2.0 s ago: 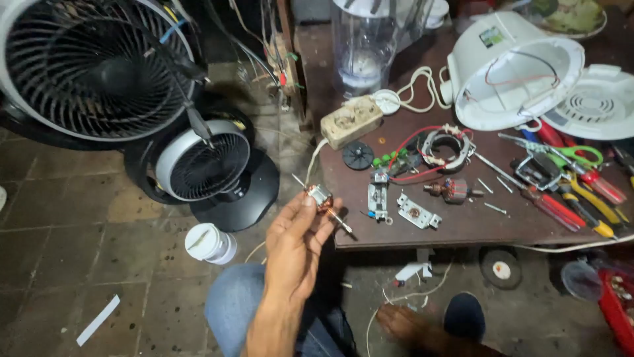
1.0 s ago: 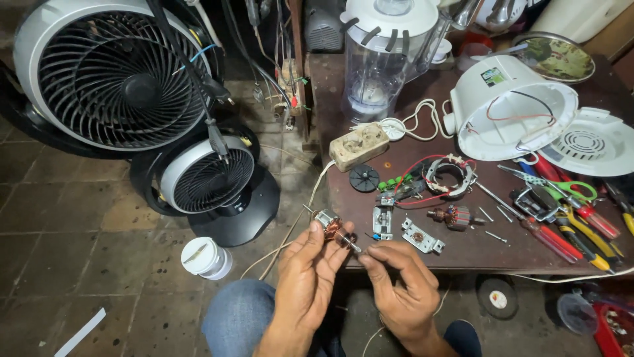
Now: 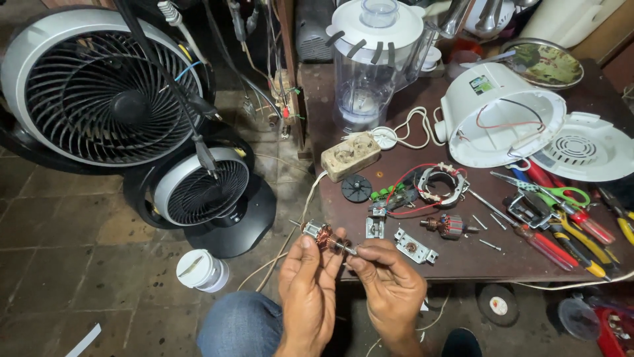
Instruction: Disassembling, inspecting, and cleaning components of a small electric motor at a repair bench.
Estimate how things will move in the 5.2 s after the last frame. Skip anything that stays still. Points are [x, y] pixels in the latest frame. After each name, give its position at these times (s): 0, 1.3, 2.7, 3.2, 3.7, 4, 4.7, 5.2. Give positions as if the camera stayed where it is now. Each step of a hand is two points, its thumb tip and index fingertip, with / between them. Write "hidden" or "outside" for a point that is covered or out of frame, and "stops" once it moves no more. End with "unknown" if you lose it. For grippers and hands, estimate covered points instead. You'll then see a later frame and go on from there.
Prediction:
motor rotor with silver core and copper windings: [319, 234] [326, 234] [327, 236] [336, 240] [338, 241] [339, 240] [355, 242] [370, 231]
left hand: [310, 241]/[316, 244] [321, 243]/[323, 236] [324, 245]/[323, 237] [332, 251]/[324, 241] [334, 252]/[331, 245] [335, 251]/[330, 243] [348, 249]/[349, 242] [365, 232]/[374, 229]
right hand: [355, 261]/[359, 254] [362, 257]/[365, 253] [384, 265]/[384, 259] [393, 255]/[391, 248] [385, 258]/[387, 249] [380, 262]/[388, 247] [384, 271]/[393, 245] [443, 259]/[437, 228]

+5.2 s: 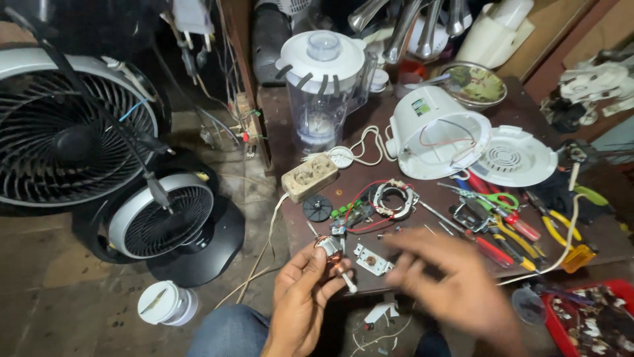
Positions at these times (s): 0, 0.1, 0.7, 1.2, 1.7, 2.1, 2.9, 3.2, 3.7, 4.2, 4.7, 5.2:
motor rotor with silver core and copper windings: [329, 251] [330, 245] [359, 203] [364, 192] [368, 195] [367, 195] [360, 191] [361, 190] [368, 191] [383, 200] [380, 204] [381, 207]
motor rotor with dark reddish core: [404, 240] [404, 240] [404, 240] [404, 240] [424, 258] [547, 201] [534, 208] stops
left hand: [323, 253]/[333, 248] [325, 246]/[331, 241] [366, 193]/[356, 196] [375, 186]/[355, 188] [370, 191]/[359, 190] [365, 191]/[356, 189] [368, 191]/[350, 186] [370, 191]/[348, 186] [377, 199]/[353, 184] [395, 213]/[369, 191] [396, 218]/[372, 193] [390, 219]/[380, 200]
right hand: [391, 274]/[385, 245] [431, 229]/[426, 194] [412, 223]/[410, 173] [402, 223]/[404, 171] [415, 271]/[416, 245] [533, 206]/[554, 187] [412, 226]/[427, 163] [404, 218]/[408, 162] [403, 220]/[409, 175] [404, 222]/[404, 181] stops

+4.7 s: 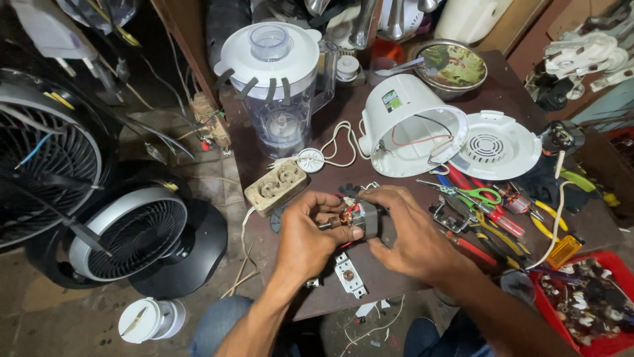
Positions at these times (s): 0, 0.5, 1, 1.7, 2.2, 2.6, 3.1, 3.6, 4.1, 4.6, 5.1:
left hand: [364, 234]/[339, 204] [360, 232]/[349, 210] [360, 227]/[348, 208] [361, 225]/[349, 207] [357, 227]/[348, 208] [357, 227]/[349, 210] [360, 228]/[351, 211] [361, 227]/[352, 211] [358, 227]/[352, 210] [353, 222]/[349, 207] [345, 219]/[349, 208]
right hand: [376, 235]/[368, 195] [377, 237]/[368, 197] [377, 237]/[368, 196] [370, 240]/[373, 195] [369, 247]/[373, 196] [374, 247]/[377, 197] [378, 244]/[381, 194] [375, 244]/[376, 192] [378, 245]/[377, 195] [381, 241]/[384, 194] [377, 236]/[376, 197]

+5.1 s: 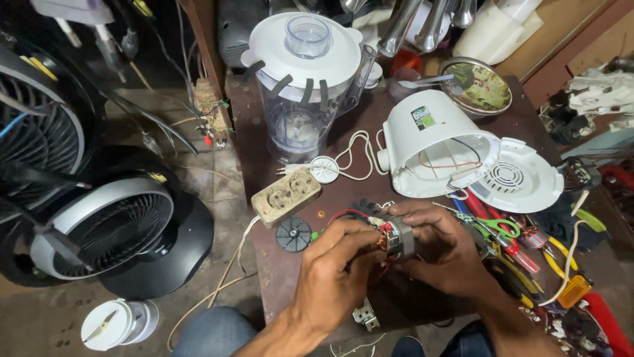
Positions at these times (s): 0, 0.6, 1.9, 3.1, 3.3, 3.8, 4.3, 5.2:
motor rotor with silver core and copper windings: [383, 238] [377, 230] [372, 229] [370, 256] [380, 273] [398, 286] [397, 300] [398, 295]
metal motor bracket with blue capacitors: hidden hidden hidden hidden hidden [330, 314] [323, 296] [318, 306]
left hand: [373, 246]/[381, 236] [374, 238]/[373, 233] [368, 238]/[364, 223] [359, 266]/[345, 240] [371, 279]/[358, 248] [331, 353]/[310, 259] [332, 334]/[314, 298] [343, 328]/[324, 327]
right hand: [400, 265]/[406, 224] [392, 258]/[400, 217] [393, 259]/[404, 218] [388, 290]/[395, 239] [382, 297]/[383, 257] [394, 310]/[405, 269] [399, 325]/[399, 284] [419, 303]/[382, 272]

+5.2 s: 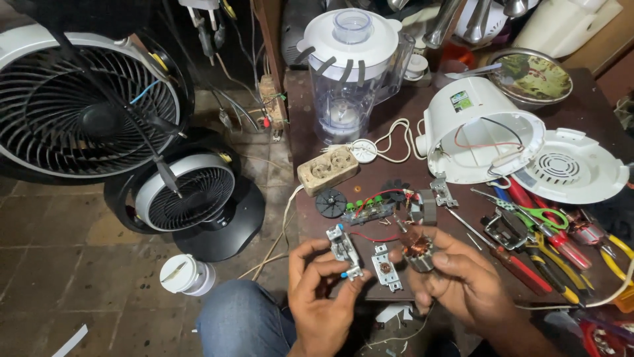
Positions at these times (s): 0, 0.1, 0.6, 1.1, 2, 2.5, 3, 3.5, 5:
motor rotor with silver core and copper windings: [418, 252] [414, 255] [411, 267] [414, 268] [418, 270] [422, 269] [420, 275] stops
metal motor bracket with blue capacitors: [345, 252] [353, 257] [364, 265] [363, 272] [372, 281] [381, 272] stops
left hand: [364, 273]/[348, 269] [376, 277]/[352, 271] [386, 281]/[339, 242] [399, 295]/[353, 247] [373, 283]/[378, 257] [374, 286]/[373, 250] [376, 283]/[376, 251] [374, 283]/[374, 252] [376, 283]/[371, 269]
right hand: [436, 259]/[406, 233] [430, 268]/[404, 235] [380, 288]/[390, 254] [383, 282]/[392, 259] [383, 279]/[397, 260] [382, 277]/[404, 262] [385, 280]/[410, 273] [385, 287]/[407, 275] [382, 283]/[404, 269]

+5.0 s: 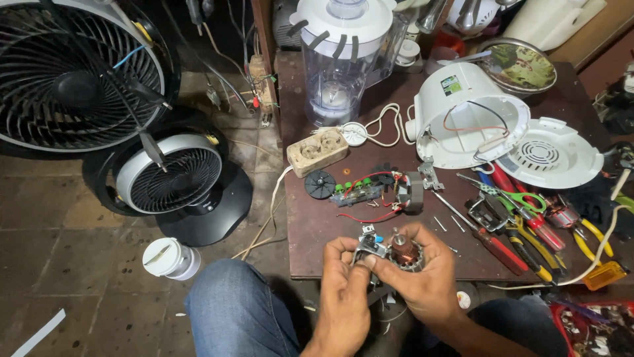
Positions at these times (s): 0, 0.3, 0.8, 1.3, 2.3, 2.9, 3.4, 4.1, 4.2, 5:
motor rotor with silver core and copper windings: [407, 253] [411, 249] [410, 255] [418, 274] [420, 259] [416, 243] [420, 240] [403, 253] [408, 247] [424, 233]
metal motor bracket with blue capacitors: [371, 253] [376, 254] [371, 250] [356, 250] [354, 254] [368, 247] [371, 246] [352, 251] [350, 251] [336, 248]
left hand: [365, 260]/[361, 247] [368, 263]/[365, 249] [366, 259]/[362, 247] [348, 255]/[348, 242] [347, 258]/[342, 249] [361, 263]/[354, 251] [365, 257]/[360, 246] [354, 258]/[344, 251] [353, 260]/[341, 252] [336, 253]/[330, 236]
right hand: [371, 260]/[393, 247] [373, 260]/[394, 246] [372, 260]/[397, 249] [392, 284]/[400, 264] [383, 277]/[405, 260] [372, 258]/[403, 234] [374, 254]/[408, 231] [367, 264]/[396, 237] [376, 260]/[398, 232] [409, 244]/[427, 212]

